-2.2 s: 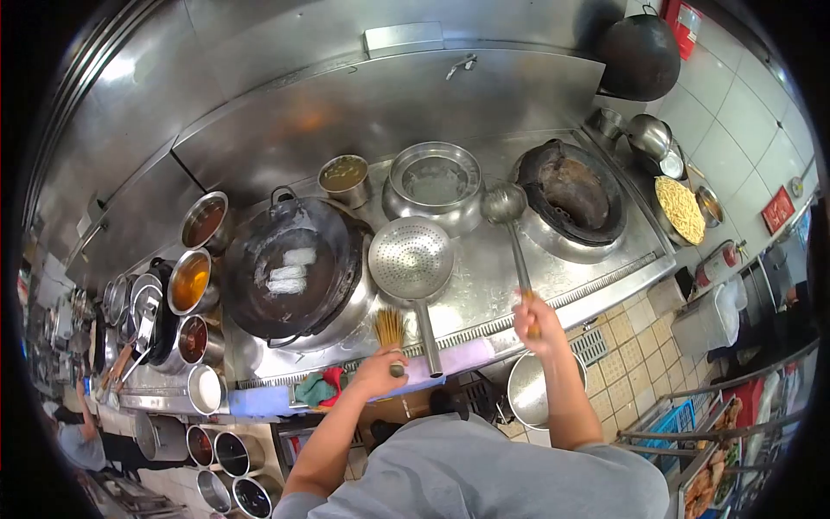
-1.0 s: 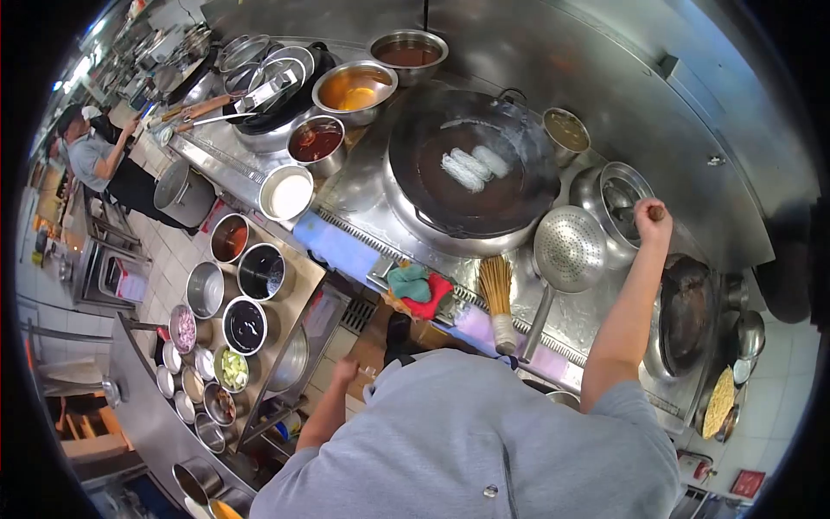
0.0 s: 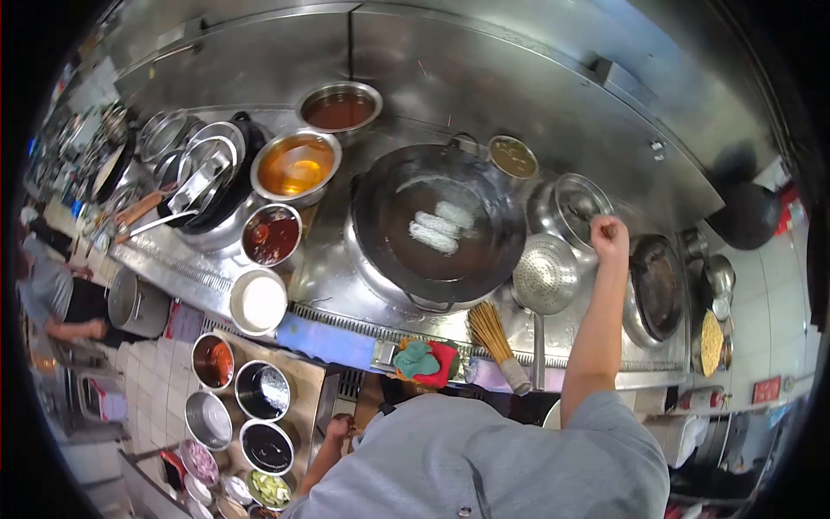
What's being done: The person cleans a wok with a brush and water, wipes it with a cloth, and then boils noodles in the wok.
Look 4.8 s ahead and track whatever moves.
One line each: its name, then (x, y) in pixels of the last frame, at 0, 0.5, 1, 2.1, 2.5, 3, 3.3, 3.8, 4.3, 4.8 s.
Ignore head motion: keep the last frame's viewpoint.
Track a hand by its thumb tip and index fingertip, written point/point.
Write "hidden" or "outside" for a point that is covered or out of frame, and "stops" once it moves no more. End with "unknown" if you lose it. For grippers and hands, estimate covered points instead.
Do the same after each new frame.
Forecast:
steel ladle with wooden handle: (589, 217) (534, 127) (606, 230) (554, 375) (455, 400) (481, 398) (566, 342) (628, 256) (629, 262) (627, 364)
bamboo wok brush: (498, 345) (498, 345) (498, 345) (498, 345) (498, 345) (498, 345) (498, 345) (498, 345) (498, 345) (515, 334)
green cloth: (416, 359) (416, 359) (416, 359) (415, 391) (391, 415) (385, 415) (400, 386) (431, 365) (420, 363) (420, 363)
left hand: (352, 419)/(353, 419) (353, 414)/(356, 415) (354, 450)/(354, 449) (421, 399)/(426, 381) (396, 417)/(403, 413) (391, 417)/(399, 416) (414, 399)/(411, 382) (437, 383)/(436, 347) (469, 419)/(473, 404) (539, 370)/(549, 352)
right hand: (608, 216)/(611, 219) (567, 123)/(570, 128) (596, 248)/(597, 246) (579, 421)/(568, 412) (505, 459)/(484, 450) (498, 460)/(497, 453) (536, 434)/(542, 421) (614, 301)/(617, 294) (640, 287)/(634, 281) (610, 408)/(610, 405)

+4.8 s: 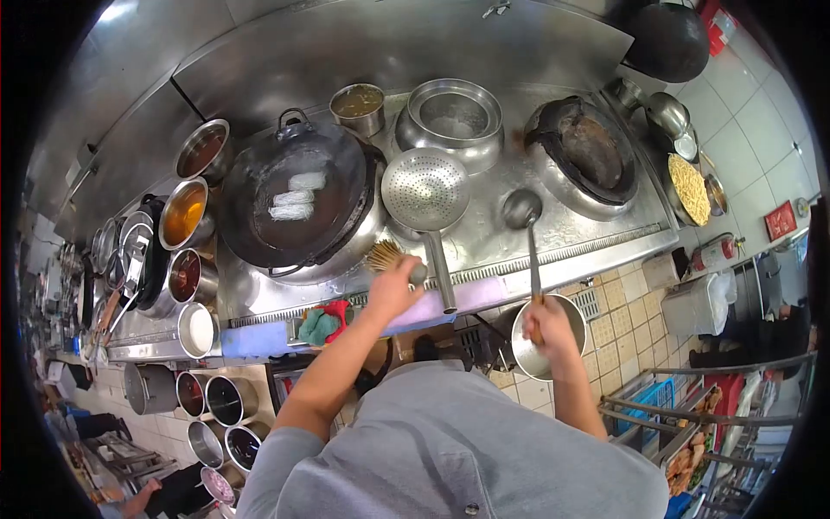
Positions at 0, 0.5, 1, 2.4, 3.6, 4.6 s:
steel ladle with wooden handle: (532, 243) (517, 136) (470, 132) (531, 231) (466, 260) (451, 269)
perforated steel strainer: (425, 189) (425, 189) (425, 191) (460, 182) (436, 211) (423, 188)
left hand: (418, 289)/(418, 266) (419, 327)/(417, 302) (457, 288)/(450, 284) (482, 251)/(478, 257) (447, 272)/(450, 274) (300, 271)/(291, 276)
right hand: (532, 306)/(533, 301) (535, 214)/(540, 194) (482, 131)/(486, 133) (555, 306)/(552, 295) (498, 332)/(502, 305) (485, 396)/(486, 396)

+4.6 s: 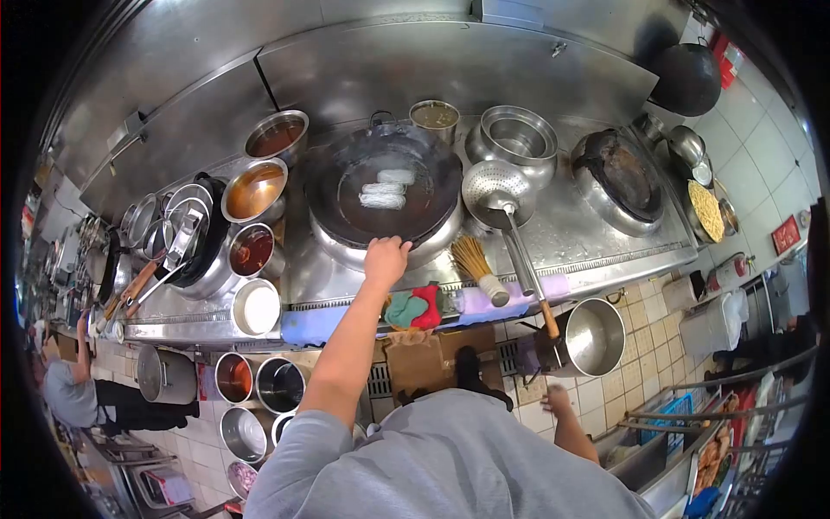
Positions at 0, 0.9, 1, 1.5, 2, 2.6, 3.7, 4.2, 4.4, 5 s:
left hand: (410, 245)/(398, 250) (419, 250)/(412, 250) (427, 257)/(417, 252) (459, 417)/(458, 414) (495, 424)/(492, 419) (478, 428)/(475, 422) (485, 442)/(481, 438) (464, 443)/(459, 437) (448, 444)/(444, 440) (431, 401)/(428, 398)
right hand: (547, 386)/(546, 387) (507, 439)/(507, 434) (504, 460)/(504, 457) (528, 499)/(525, 500) outside outside (572, 494)/(571, 491) (528, 491)/(524, 496) (526, 486)/(525, 485) (538, 445)/(537, 445)

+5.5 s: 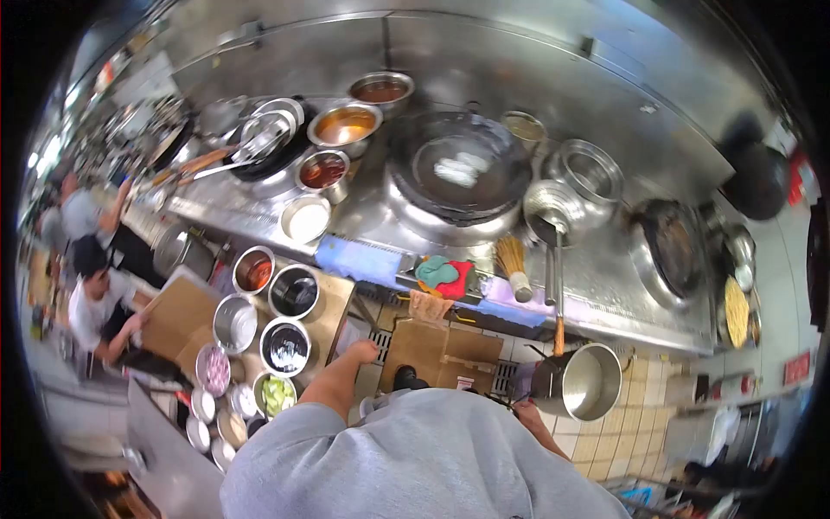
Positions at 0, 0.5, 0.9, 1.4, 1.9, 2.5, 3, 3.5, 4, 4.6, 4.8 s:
left hand: (379, 353)/(375, 353) (434, 403)/(428, 403) (407, 434)/(402, 432) (442, 393)/(437, 392) (419, 416)/(413, 414) (426, 423)/(418, 422) (429, 415)/(421, 417) stops
right hand: (513, 405)/(512, 404) (532, 395)/(533, 396) (532, 381)/(529, 385) (541, 414)/(538, 414) (544, 406)/(541, 407) (537, 397)/(534, 400) (543, 405)/(539, 407) stops

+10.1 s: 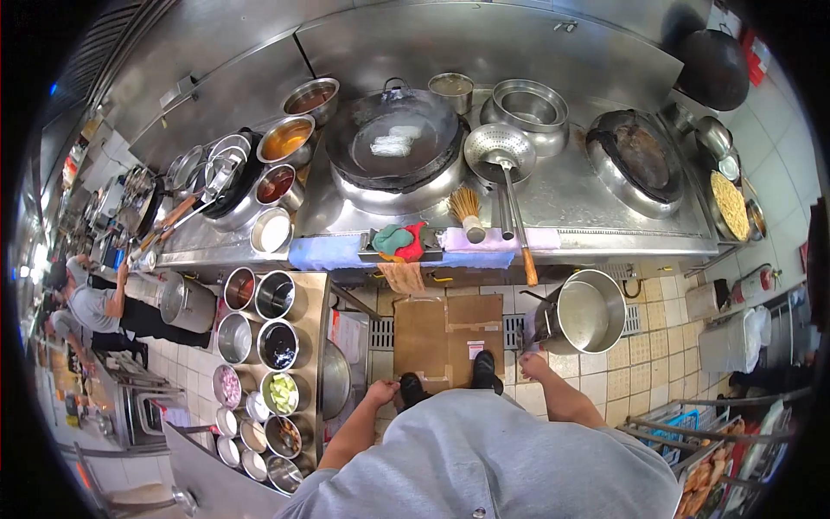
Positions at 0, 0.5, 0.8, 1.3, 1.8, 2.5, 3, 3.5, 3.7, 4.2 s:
left hand: (399, 385)/(397, 387) (364, 406)/(358, 408) (377, 423)/(373, 424) (383, 428)/(379, 425) (373, 452)/(372, 451) (373, 448)/(371, 451) (377, 445)/(374, 446) (373, 449)/(372, 447) (372, 451)/(373, 447) (378, 447)/(379, 447)
right hand: (519, 361)/(519, 365) (453, 403)/(457, 404) (476, 404)/(477, 403) (507, 437)/(508, 438) (489, 435)/(490, 435) stops

